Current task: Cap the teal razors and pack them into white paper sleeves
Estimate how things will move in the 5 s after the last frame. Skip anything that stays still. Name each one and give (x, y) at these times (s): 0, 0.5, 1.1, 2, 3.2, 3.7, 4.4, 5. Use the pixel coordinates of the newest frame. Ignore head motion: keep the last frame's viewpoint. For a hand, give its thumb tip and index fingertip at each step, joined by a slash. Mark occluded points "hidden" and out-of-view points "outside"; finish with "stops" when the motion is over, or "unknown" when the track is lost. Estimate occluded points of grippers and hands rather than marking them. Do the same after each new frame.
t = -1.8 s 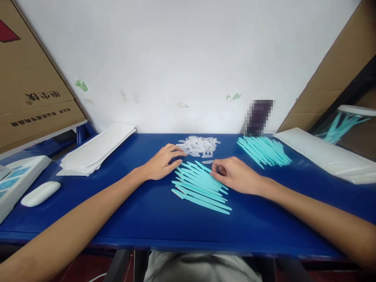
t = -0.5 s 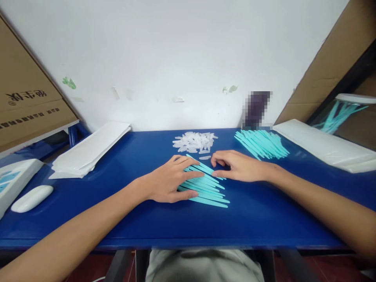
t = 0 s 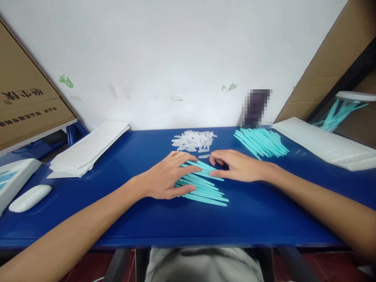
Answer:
pair of teal razors: (207, 168) (207, 168) (207, 168) (202, 159) (201, 162) (199, 159) (207, 147) (204, 155)
left hand: (195, 190)/(204, 172) (195, 189)/(203, 172) (175, 152)/(182, 148) (174, 154)/(176, 155) (178, 155)/(178, 158) (181, 157)/(180, 159) (169, 150)/(171, 151) (173, 156)/(173, 157)
right hand: (210, 175)/(217, 168) (209, 184)/(217, 170) (210, 178)/(214, 169) (215, 164)/(217, 166) (222, 166)/(225, 166) (210, 159)/(210, 161) (217, 152)/(218, 154) (214, 156)/(216, 161)

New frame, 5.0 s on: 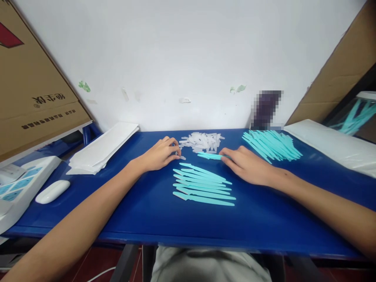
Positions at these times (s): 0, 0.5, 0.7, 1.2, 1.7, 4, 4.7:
pair of teal razors: (211, 157) (211, 155) (211, 156) (206, 160) (200, 160) (194, 158) (194, 158)
pair of teal razors: (202, 171) (202, 171) (202, 171) (202, 171) (202, 171) (227, 135) (230, 133)
translucent razor cap: (182, 157) (182, 155) (184, 154) (190, 159) (190, 160) hidden hidden
left hand: (180, 157)/(180, 157) (181, 156)/(178, 157) (183, 155)/(180, 156) (191, 161)/(186, 159) (192, 162)/(189, 158) unknown
right hand: (222, 158)/(223, 163) (222, 156)/(223, 162) (222, 157)/(224, 163) (218, 160)/(220, 165) (210, 162)/(213, 165) (237, 140)/(233, 141) (230, 141)/(231, 151)

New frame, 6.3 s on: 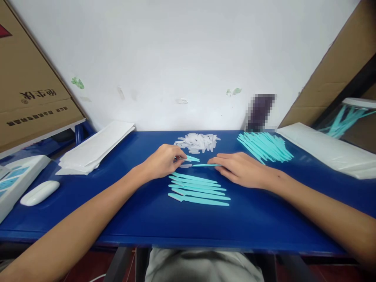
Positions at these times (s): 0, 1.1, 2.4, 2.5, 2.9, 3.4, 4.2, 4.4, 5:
pair of teal razors: (205, 165) (202, 165) (204, 166) (203, 165) (200, 167) (199, 165) (187, 167) (186, 164) (182, 161)
right hand: (217, 167)/(209, 167) (219, 166)/(208, 164) (216, 167)/(205, 164) (217, 167)/(206, 164) (217, 167)/(203, 164) (209, 168)/(203, 162) (207, 179)/(200, 179) (204, 180)/(201, 177) (203, 179)/(207, 179)

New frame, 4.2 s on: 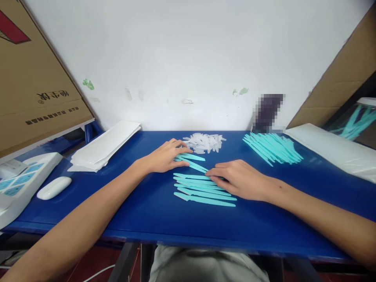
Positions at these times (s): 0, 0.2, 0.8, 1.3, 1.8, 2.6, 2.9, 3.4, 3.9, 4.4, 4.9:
pair of teal razors: (195, 178) (195, 178) (199, 180) (213, 167) (208, 150) (208, 145) (205, 149) (216, 155) (215, 145) stops
translucent razor cap: hidden hidden hidden hidden hidden hidden hidden hidden (181, 146) (183, 145) (165, 146)
left hand: (190, 165)/(192, 155) (189, 162)/(190, 157) (181, 143)/(181, 145) (180, 140)/(181, 144) (192, 148)/(200, 143) (191, 142)/(188, 155) (190, 141)/(186, 152) (196, 147)/(192, 156) (178, 141)/(183, 141) (180, 146)/(186, 148) (168, 146)/(166, 147)
right hand: (213, 179)/(206, 178) (210, 180)/(207, 177) (210, 179)/(213, 179) (222, 175)/(231, 179) (222, 160)/(226, 169) (227, 148)/(215, 142) (225, 151)/(214, 148) (216, 165)/(215, 157) (226, 151)/(223, 154) (228, 150)/(227, 154) (227, 150)/(226, 155)

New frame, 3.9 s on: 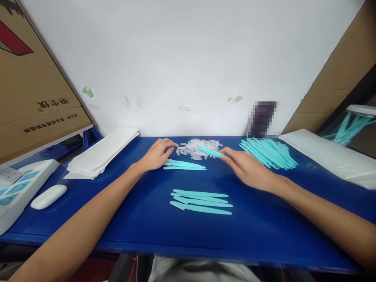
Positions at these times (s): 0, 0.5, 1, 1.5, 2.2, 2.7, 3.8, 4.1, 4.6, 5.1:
pair of teal razors: (211, 152) (214, 152) (213, 151) (211, 155) (221, 148) (219, 152) (215, 158) (215, 159) (214, 158) (213, 171)
translucent razor cap: (178, 152) (181, 151) (162, 152) (172, 148) (172, 148) (173, 147) (172, 151) (171, 152) (180, 158) (192, 175)
left hand: (175, 148)/(181, 147) (177, 153)/(183, 154) (165, 152)/(164, 153) (161, 152)/(164, 151) (170, 143)/(169, 139) (173, 145)/(169, 145) (175, 152)/(172, 153) (173, 153)/(171, 151) (180, 159)/(179, 158) (192, 177)/(193, 177)
right hand: (221, 158)/(219, 161) (224, 157)/(223, 160) (223, 157)/(222, 162) (222, 159)/(223, 165) (219, 162)/(221, 157) (220, 162)/(220, 160) (220, 165)/(218, 163) (220, 166)/(219, 165) (221, 162)/(220, 166) (221, 173)/(221, 177)

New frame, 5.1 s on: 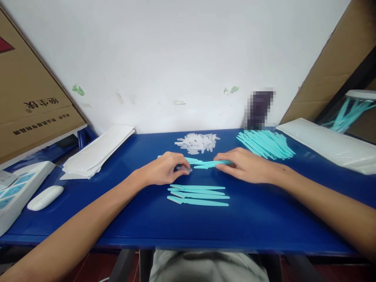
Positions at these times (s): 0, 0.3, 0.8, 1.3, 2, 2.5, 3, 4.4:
pair of teal razors: (210, 164) (204, 170) (202, 171) (200, 172) (179, 169) stops
pair of teal razors: (197, 190) (197, 190) (197, 190) (197, 190) (197, 190) (196, 185) (204, 176) (203, 175)
left hand: (189, 172)/(189, 172) (192, 177)/(191, 174) (195, 178)/(187, 174) (194, 175)/(189, 177) (168, 157)/(159, 159) (174, 146)/(174, 147) (169, 150)/(174, 151) (174, 151)/(174, 154)
right hand: (217, 166)/(218, 170) (215, 171)/(215, 176) (213, 173)/(210, 174) (210, 173)/(208, 174) (211, 173)/(209, 172) (208, 185)/(205, 185) (215, 171)/(215, 173) (213, 174)/(223, 180)

